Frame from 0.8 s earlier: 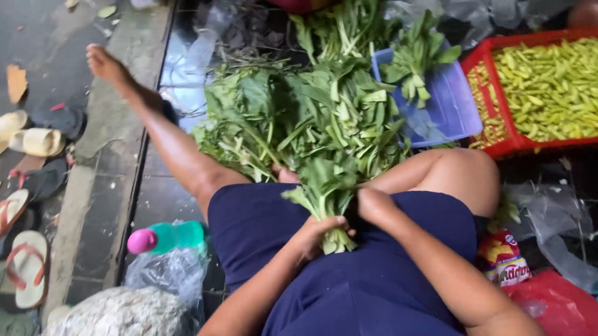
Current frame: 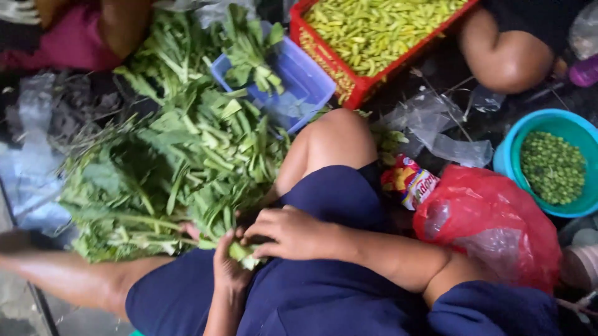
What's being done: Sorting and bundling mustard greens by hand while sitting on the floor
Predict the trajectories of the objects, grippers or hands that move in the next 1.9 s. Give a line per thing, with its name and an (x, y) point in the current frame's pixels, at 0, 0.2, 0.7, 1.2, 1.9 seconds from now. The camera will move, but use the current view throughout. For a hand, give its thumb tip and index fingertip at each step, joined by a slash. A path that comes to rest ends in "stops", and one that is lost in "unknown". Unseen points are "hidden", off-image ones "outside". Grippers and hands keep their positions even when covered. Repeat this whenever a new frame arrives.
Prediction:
bunch of mustard greens: (221, 227) (218, 224) (221, 212) (219, 224) (300, 142)
thin tying strip: hidden hidden (370, 121) (412, 73) hidden
left hand: (226, 230)/(233, 217) (221, 234)/(227, 215) (228, 222)/(232, 209) (224, 229)/(229, 215) (336, 170)/(317, 155)
right hand: (279, 208)/(278, 203) (313, 174)/(309, 177) (378, 123)/(377, 126) (426, 61)/(426, 54) (340, 168)/(340, 161)

